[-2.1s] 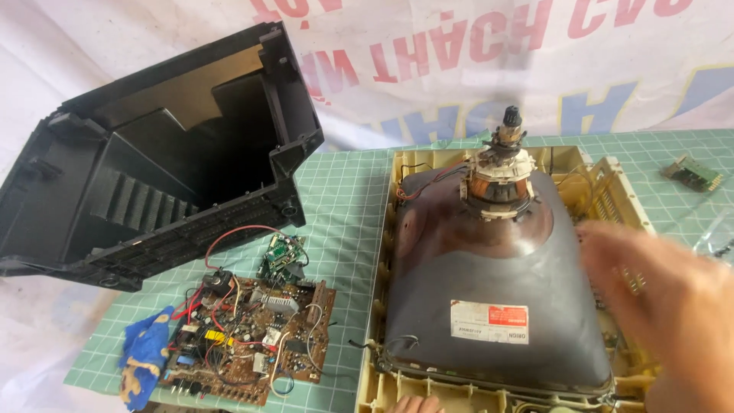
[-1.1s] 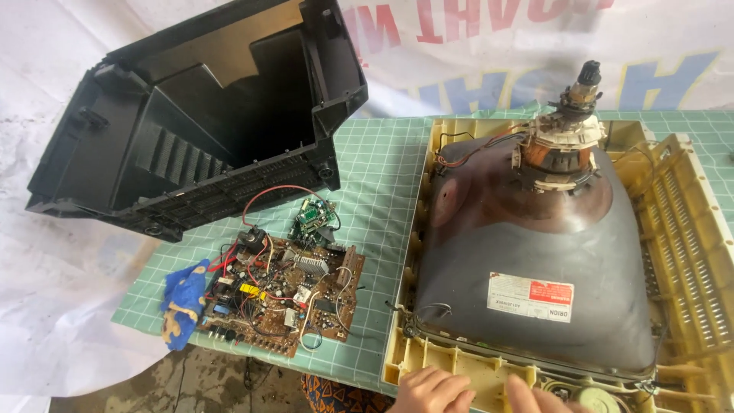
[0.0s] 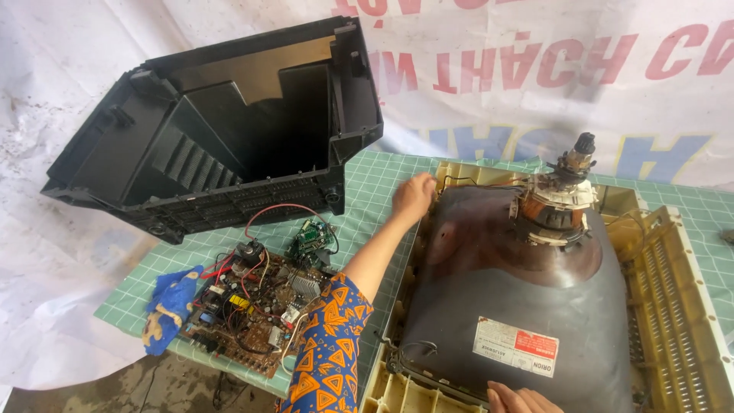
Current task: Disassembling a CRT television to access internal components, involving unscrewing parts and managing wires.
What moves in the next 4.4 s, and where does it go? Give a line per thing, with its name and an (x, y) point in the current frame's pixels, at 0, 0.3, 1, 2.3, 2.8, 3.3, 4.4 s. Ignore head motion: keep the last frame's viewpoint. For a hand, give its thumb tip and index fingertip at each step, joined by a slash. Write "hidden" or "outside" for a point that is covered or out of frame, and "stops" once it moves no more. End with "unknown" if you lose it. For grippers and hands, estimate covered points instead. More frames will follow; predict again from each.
red and black yoke wire bundle: (442, 186) (439, 168) (452, 219) (451, 201) (511, 181) (516, 181) (509, 187)
left hand: (431, 180)/(434, 188) (423, 154)/(426, 156) (419, 225)/(430, 229) (422, 206)/(426, 193) (516, 183)/(519, 178) (510, 175)/(520, 180) (530, 213)/(524, 209)

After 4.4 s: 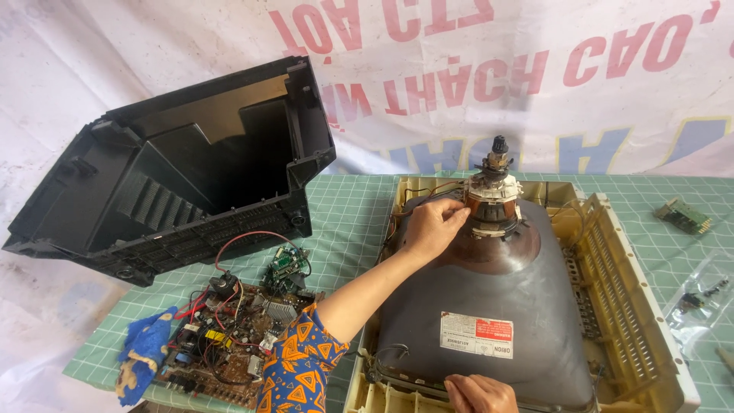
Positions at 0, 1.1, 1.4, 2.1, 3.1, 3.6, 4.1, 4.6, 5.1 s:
left hand: (467, 210)/(464, 207) (462, 203)/(453, 200) (461, 201)/(459, 197) (461, 202)/(455, 200) (440, 202)/(437, 203) (458, 201)/(460, 201) (452, 200)/(453, 202) (445, 200)/(445, 189) (454, 179)/(446, 197)

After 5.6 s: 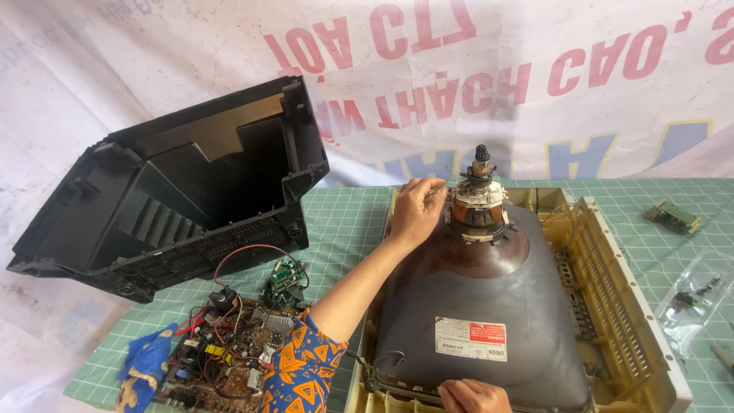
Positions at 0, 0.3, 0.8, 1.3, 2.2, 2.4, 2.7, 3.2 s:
red and black yoke wire bundle: (447, 189) (458, 185) (393, 225) stops
left hand: (443, 190)/(444, 185) (458, 195)/(461, 187) (448, 223)/(454, 207) (348, 356)/(353, 347) outside outside outside/(386, 412) (389, 411)/(391, 411)
right hand: (442, 385)/(446, 389) (443, 384)/(447, 390) (440, 387)/(445, 393) (450, 394)/(453, 394) outside outside outside outside

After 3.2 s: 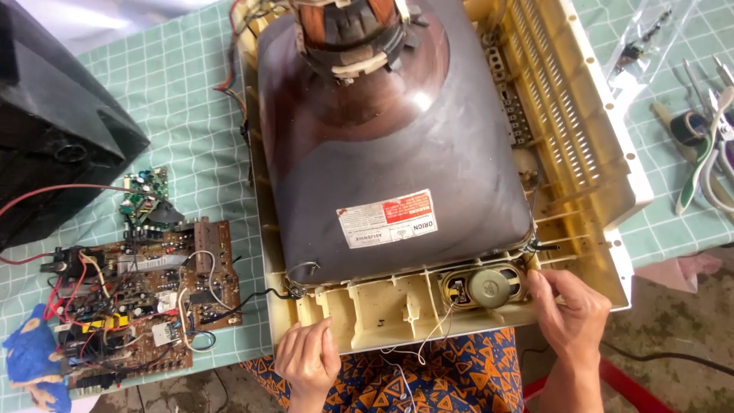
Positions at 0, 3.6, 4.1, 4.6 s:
purple-handled screwdriver: (704, 101) (704, 101) (704, 101) (713, 134)
green and white handled pliers: (709, 149) outside outside outside
right hand: (536, 275)/(536, 284) outside outside (684, 158)/(711, 160)

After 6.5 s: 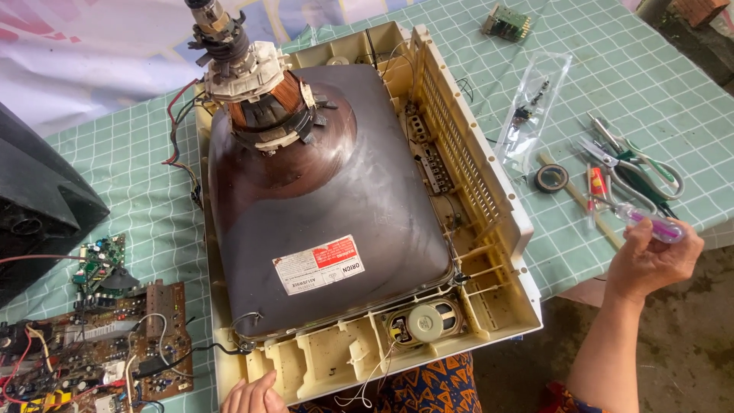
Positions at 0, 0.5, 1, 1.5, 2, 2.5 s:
purple-handled screwdriver: (642, 220) (639, 223) (613, 327) (566, 326) (554, 319) (566, 323)
right hand: (655, 222)/(662, 224) (647, 221)/(648, 219) (627, 307)/(653, 324) (608, 338)/(605, 309) (592, 329)/(579, 297) (609, 334)/(583, 309)

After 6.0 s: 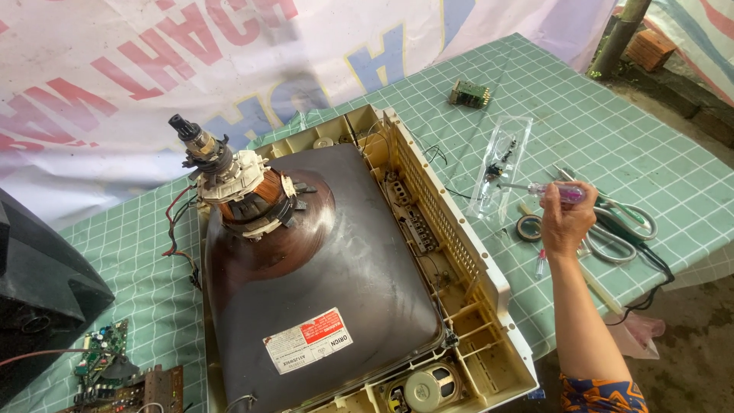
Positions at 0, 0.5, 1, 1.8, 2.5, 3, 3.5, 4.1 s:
purple-handled screwdriver: (550, 192) (581, 202) (596, 270) (472, 398) outside outside outside outside
small screw: hidden (502, 186) (484, 247) outside outside outside outside outside
right hand: (552, 181)/(570, 183) (596, 196)/(605, 199) (641, 267)/(630, 274) (503, 384)/(493, 371) (514, 412)/(511, 388) outside/(510, 393) outside outside/(538, 405)

